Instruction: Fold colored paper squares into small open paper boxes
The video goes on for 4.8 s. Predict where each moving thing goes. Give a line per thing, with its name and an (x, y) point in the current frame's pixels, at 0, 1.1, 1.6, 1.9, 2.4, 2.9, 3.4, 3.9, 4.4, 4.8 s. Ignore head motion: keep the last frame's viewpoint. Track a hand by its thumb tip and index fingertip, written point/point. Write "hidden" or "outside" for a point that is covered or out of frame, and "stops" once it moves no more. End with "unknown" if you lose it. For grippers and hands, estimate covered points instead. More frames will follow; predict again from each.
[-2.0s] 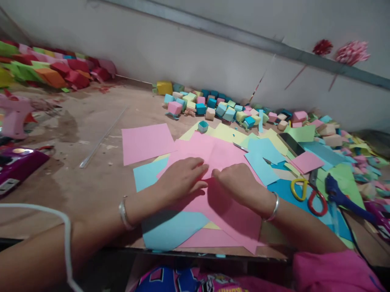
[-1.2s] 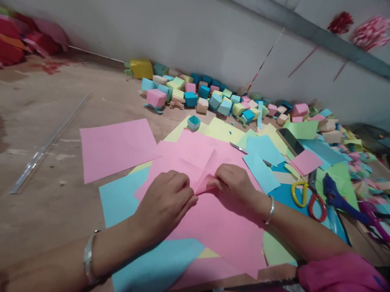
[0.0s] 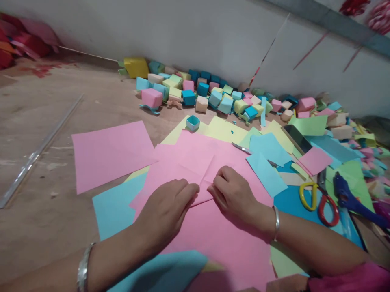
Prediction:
small pink folded paper square: (201, 178) (201, 176) (202, 175) (203, 175) (204, 175) (206, 177) (205, 180) (218, 169) (208, 172) (207, 172)
left hand: (193, 196)/(194, 200) (196, 205)/(206, 198) (199, 212)/(206, 201) (200, 210)/(209, 199) (201, 209)/(208, 201) (217, 217)/(220, 194) (187, 231)/(192, 213) (211, 200)/(208, 198) (196, 188)/(197, 187) (192, 187)/(195, 187)
right hand: (212, 185)/(219, 195) (216, 185)/(219, 193) (213, 184)/(220, 192) (212, 184)/(220, 191) (234, 185)/(241, 187) (228, 186)/(230, 189) (228, 187)/(230, 189) (243, 161)/(238, 164) (232, 188)/(232, 194) (222, 192)/(222, 197)

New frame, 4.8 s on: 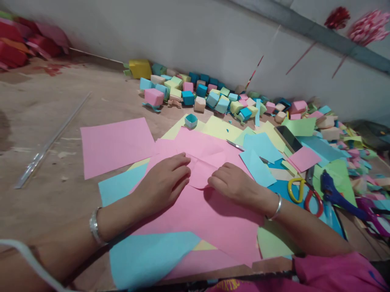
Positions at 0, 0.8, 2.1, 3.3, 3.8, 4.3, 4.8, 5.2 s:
left hand: (188, 177)/(190, 178) (191, 182)/(187, 182) (188, 176)/(189, 180) (188, 181)/(188, 187) (198, 189)/(202, 178) (196, 188)/(199, 183) (195, 186)/(201, 180) (198, 190)/(201, 185)
right hand: (215, 183)/(215, 188) (214, 190)/(214, 193) (206, 169)/(215, 176) (205, 168)/(215, 172) (206, 168)/(214, 171) (202, 170)/(217, 172) (219, 174)/(231, 170) (219, 175)/(231, 171)

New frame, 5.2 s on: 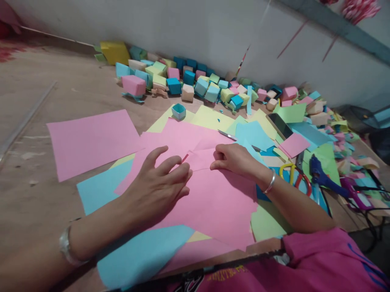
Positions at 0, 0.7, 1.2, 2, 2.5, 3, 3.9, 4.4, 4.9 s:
small pink folded paper square: (191, 153) (192, 154) (192, 156) (189, 155) (179, 152) (182, 153) stops
left hand: (189, 184)/(191, 178) (184, 179)/(183, 177) (176, 173)/(179, 176) (181, 180)/(176, 176) (181, 178)/(177, 181) (177, 179)/(173, 185) (178, 178)/(176, 185) (178, 180)/(173, 190) (183, 181)/(189, 173)
right hand: (211, 167)/(222, 162) (210, 166)/(221, 162) (217, 151)/(209, 148) (209, 167)/(210, 173) (198, 184)/(197, 179) (196, 165)/(206, 173) (194, 161)/(206, 168) (195, 162)/(205, 167) (197, 163)/(210, 168)

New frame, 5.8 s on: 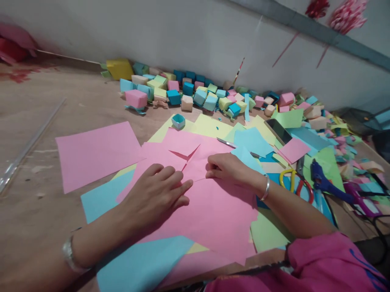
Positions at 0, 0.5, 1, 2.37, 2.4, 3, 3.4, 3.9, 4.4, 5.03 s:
left hand: (189, 196)/(190, 186) (181, 194)/(164, 206) (182, 187)/(173, 189) (174, 178)/(175, 182) (173, 177)/(175, 181) (175, 178)/(174, 183) (183, 186)/(177, 191) (180, 180)/(177, 187) (183, 182)/(188, 179) (191, 195)/(198, 175)
right hand: (208, 173)/(218, 173) (209, 173)/(218, 172) (215, 157)/(212, 161) (207, 180)/(202, 183) (208, 177)/(203, 181) (207, 169)/(205, 176) (206, 168)/(210, 175) (204, 165)/(208, 173) stops

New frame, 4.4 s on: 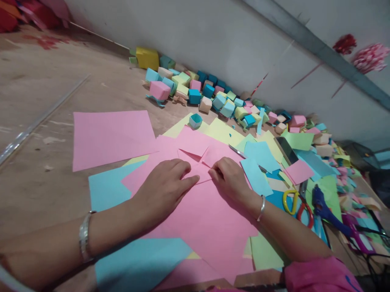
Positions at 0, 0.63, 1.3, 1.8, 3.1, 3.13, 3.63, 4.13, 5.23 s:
small pink folded paper square: (196, 161) (197, 160) (199, 161) (198, 166) (198, 162) (198, 162) (197, 164) (204, 163) (202, 172)
left hand: (193, 182)/(197, 180) (198, 197)/(207, 177) (201, 208)/(205, 184) (199, 200)/(197, 192) (195, 199)/(193, 197) (195, 198)/(192, 198) (189, 196)/(179, 202) unknown
right hand: (214, 169)/(217, 177) (213, 170)/(215, 176) (212, 171)/(214, 176) (212, 170)/(215, 176) (217, 180)/(212, 179) (217, 180)/(213, 179) (216, 179)/(214, 180) (220, 182)/(218, 184) (212, 186)/(208, 187)

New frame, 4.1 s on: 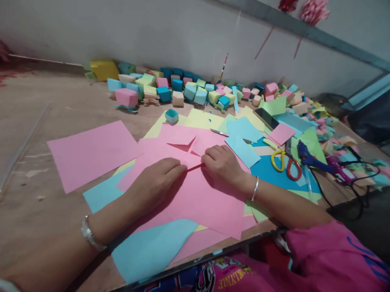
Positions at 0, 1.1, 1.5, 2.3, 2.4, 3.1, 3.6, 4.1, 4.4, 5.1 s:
small pink folded paper square: (188, 152) (188, 159) (187, 160) (187, 161) (185, 161) (187, 161) (187, 160) (185, 155) (186, 157) (175, 148)
right hand: (208, 164)/(207, 167) (200, 169)/(197, 170) (201, 165)/(201, 170) (202, 166)/(195, 166) (202, 166)/(193, 165) (200, 159)/(196, 164) (199, 158)/(194, 153) (200, 158)/(200, 142) (201, 158)/(204, 158) (183, 151)/(186, 150)

